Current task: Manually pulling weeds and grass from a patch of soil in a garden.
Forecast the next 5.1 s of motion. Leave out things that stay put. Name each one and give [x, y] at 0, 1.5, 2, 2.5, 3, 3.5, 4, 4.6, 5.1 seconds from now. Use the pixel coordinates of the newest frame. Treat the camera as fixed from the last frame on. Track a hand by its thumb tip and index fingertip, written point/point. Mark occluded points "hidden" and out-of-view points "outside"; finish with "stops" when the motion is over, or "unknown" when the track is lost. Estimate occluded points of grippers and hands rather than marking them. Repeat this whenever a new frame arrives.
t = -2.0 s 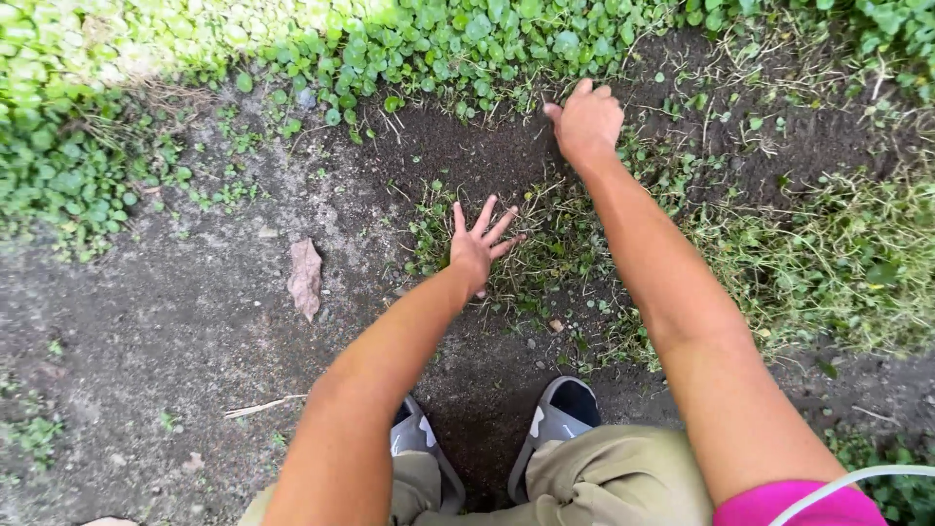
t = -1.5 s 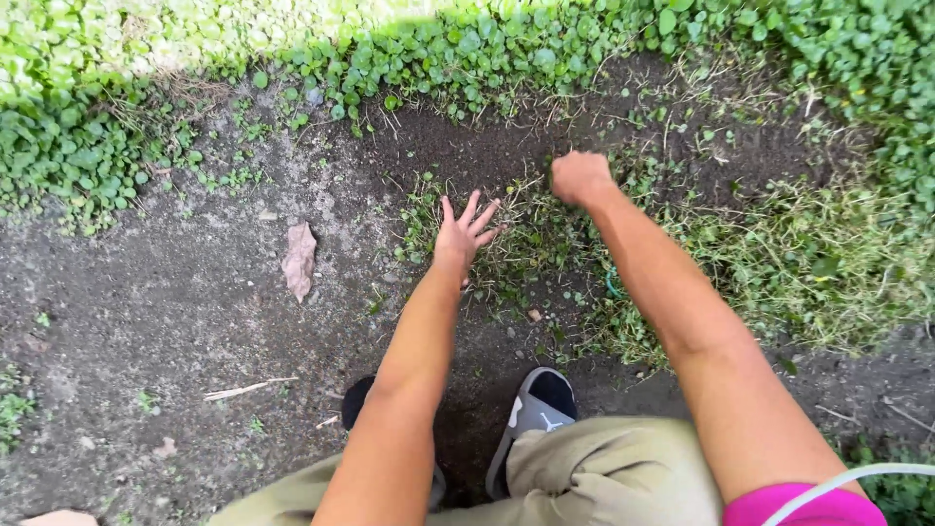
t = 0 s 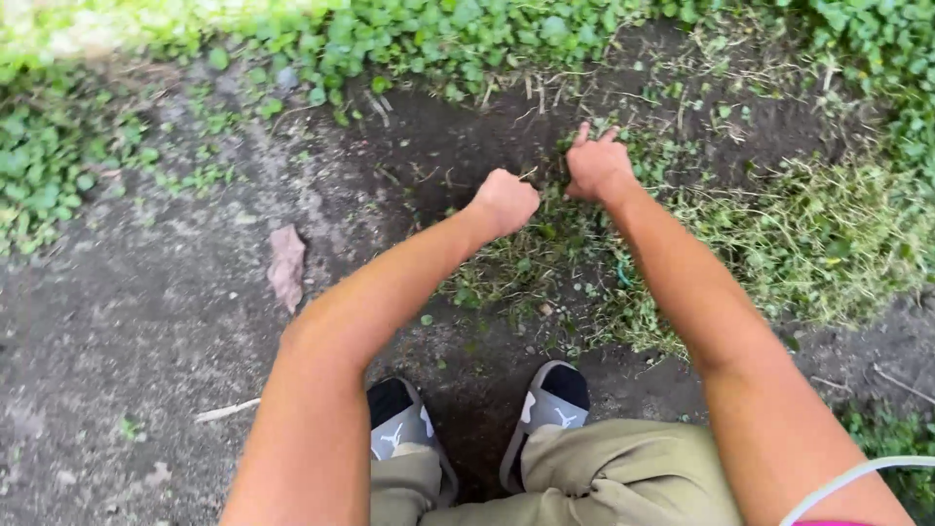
left hand: [519, 203]/[520, 209] [459, 120]/[456, 74] [462, 136]/[460, 147] [441, 99]/[437, 88] [525, 199]/[526, 187] [482, 98]/[481, 93] [497, 167]/[489, 160] [481, 159]/[472, 166] [415, 106]/[436, 63]
right hand: [566, 195]/[579, 139] [562, 191]/[580, 144] [560, 197]/[584, 150] [571, 192]/[586, 137] [575, 191]/[592, 129] [576, 198]/[598, 131] [575, 197]/[598, 127] [575, 192]/[582, 134] [569, 192]/[587, 120]

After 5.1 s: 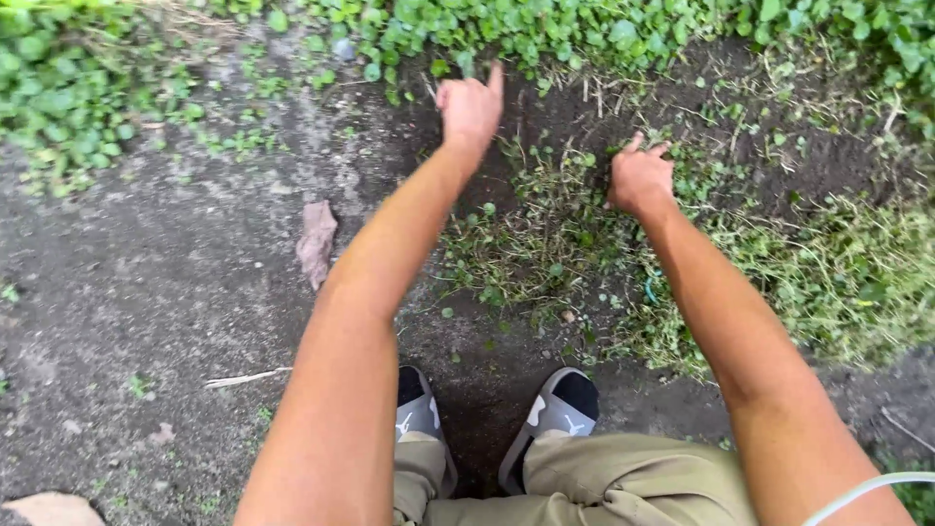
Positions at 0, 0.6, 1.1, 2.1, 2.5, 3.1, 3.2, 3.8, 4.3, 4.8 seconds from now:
leafy clump of pulled weeds: [529, 234] [529, 234] [529, 234] [529, 234] [529, 234] [529, 234] [529, 234] [625, 201] [558, 233] [538, 230]
left hand: [465, 105]/[492, 64] [483, 128]/[487, 145] [478, 83]/[469, 35] [392, 64]/[386, 71] [466, 186]/[456, 184] [461, 210]/[462, 184] [462, 210]/[463, 184] [461, 206]/[459, 177] [455, 203]/[451, 182] [464, 205]/[454, 185]
right hand: [607, 209]/[636, 141] [600, 211]/[634, 141] [613, 209]/[635, 141] [610, 207]/[636, 148] [611, 215]/[637, 157] [633, 190]/[638, 177] [563, 232]/[566, 207] [667, 182]/[727, 141] [583, 139]/[603, 131] [540, 194]/[556, 169]

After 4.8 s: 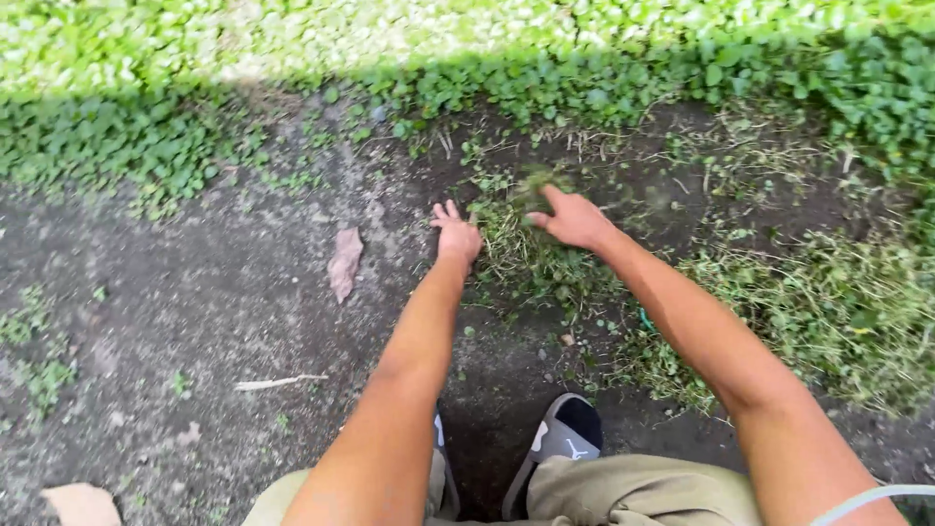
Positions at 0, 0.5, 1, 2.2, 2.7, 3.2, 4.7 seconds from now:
leafy clump of pulled weeds: [533, 245] [478, 195] stops
left hand: [474, 235]/[468, 220] [466, 237]/[462, 225] [569, 152]/[557, 135] [541, 136]/[550, 148] [616, 233]/[625, 179] [577, 143]/[573, 143] [522, 219]/[535, 213]
right hand: [533, 214]/[548, 196] [621, 264]/[636, 190] [609, 252]/[626, 190] [613, 247]/[626, 190] [616, 250]/[628, 189] [617, 265]/[632, 201] [616, 247]/[631, 188]

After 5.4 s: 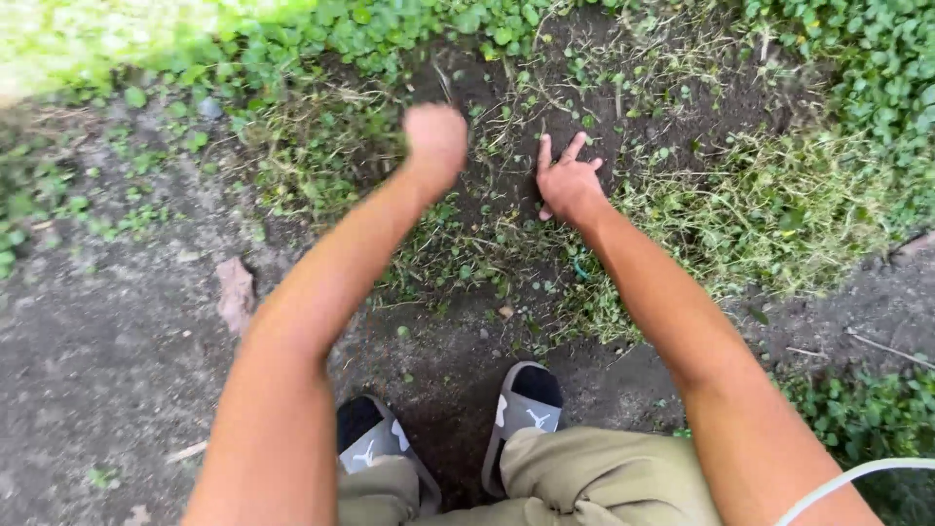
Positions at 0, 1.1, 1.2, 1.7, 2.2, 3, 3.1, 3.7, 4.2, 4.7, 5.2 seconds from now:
leafy clump of pulled weeds: [343, 168] [343, 168] [343, 168] [343, 168] [343, 168] [413, 201] [416, 226] [411, 244] stops
heap of pale weed stems and grass: [767, 216] [765, 231] [765, 244] [807, 278] [807, 278] [807, 278] [807, 278] [821, 262] [796, 254] [769, 245] [776, 251]
left hand: [431, 137]/[433, 152] [306, 233]/[306, 229] [318, 223]/[320, 217] [359, 267]/[355, 266] [536, 286]/[578, 261] [414, 205]/[413, 186] [424, 219]/[416, 203] [403, 279]/[443, 241] [406, 271]/[455, 248] [407, 282]/[473, 248] [426, 272]/[481, 247]
right hand: [546, 217]/[548, 142] [616, 265]/[638, 236] [591, 264]/[598, 253] [622, 213]/[655, 164] [611, 309]/[622, 306] [512, 258]/[524, 225] [527, 247]/[539, 215] [701, 254]/[744, 197] [563, 251]/[573, 237] [640, 247]/[631, 233] [586, 274]/[576, 263]

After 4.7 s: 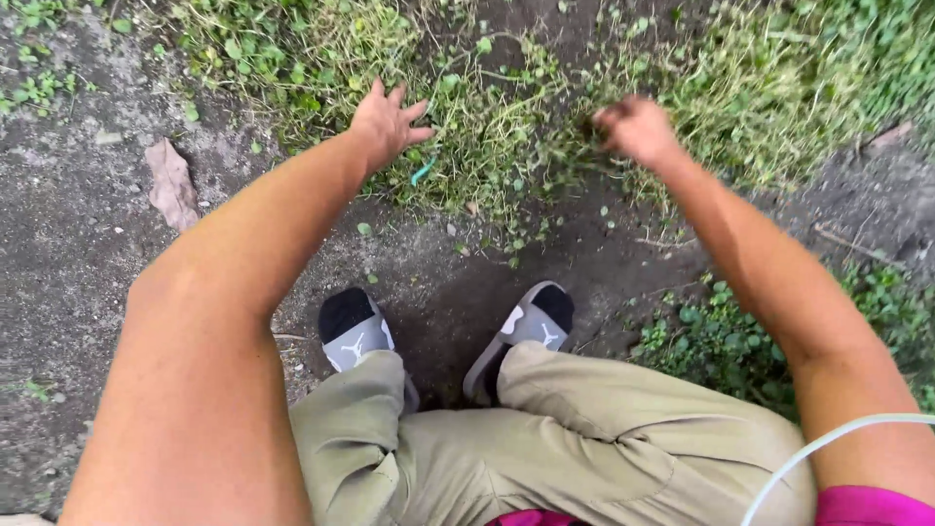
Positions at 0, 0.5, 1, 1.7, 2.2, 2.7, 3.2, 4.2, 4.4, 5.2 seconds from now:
leafy clump of pulled weeds: [365, 80] [365, 80] [365, 80] [365, 80] [446, 84] [463, 13] stops
heap of pale weed stems and grass: [745, 95] [752, 111] [782, 127] [766, 145] [748, 134] [733, 114] [823, 6] stops
left hand: [362, 170]/[433, 134] [382, 159]/[443, 133] [403, 158]/[443, 137] [410, 152]/[447, 134] [468, 141]/[449, 96] [502, 119]/[571, 59] [443, 8]/outside [431, 2]/outside [430, 11]/outside [449, 35]/outside
right hand: [612, 126]/[602, 114] [554, 155]/[544, 146] [665, 135]/[701, 88] [690, 120]/[719, 67] [501, 75]/[499, 70] [724, 80]/[735, 79] outside [687, 50]/outside [685, 49]/outside [636, 65]/[627, 71]

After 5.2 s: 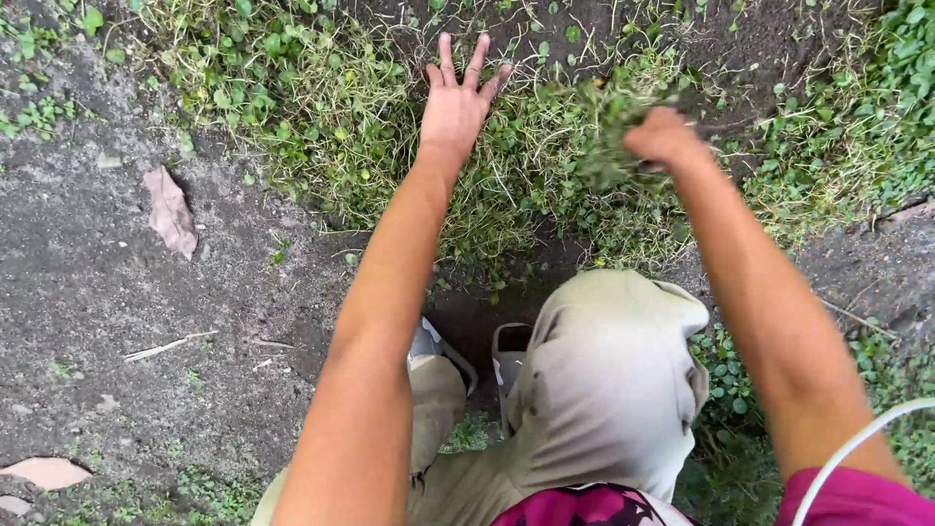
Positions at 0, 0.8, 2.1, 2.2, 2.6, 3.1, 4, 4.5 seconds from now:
leafy clump of pulled weeds: [438, 146] [438, 146] [438, 146] [438, 146] [438, 146] [425, 131] [463, 179] [464, 174]
left hand: [447, 108]/[506, 66] outside unknown
right hand: [638, 149]/[629, 152] [601, 168]/[620, 121] [588, 167]/[597, 165] [588, 169]/[598, 166] [590, 162]/[603, 157] [595, 160]/[612, 146] [579, 151]/[567, 137] [666, 162]/[655, 148]

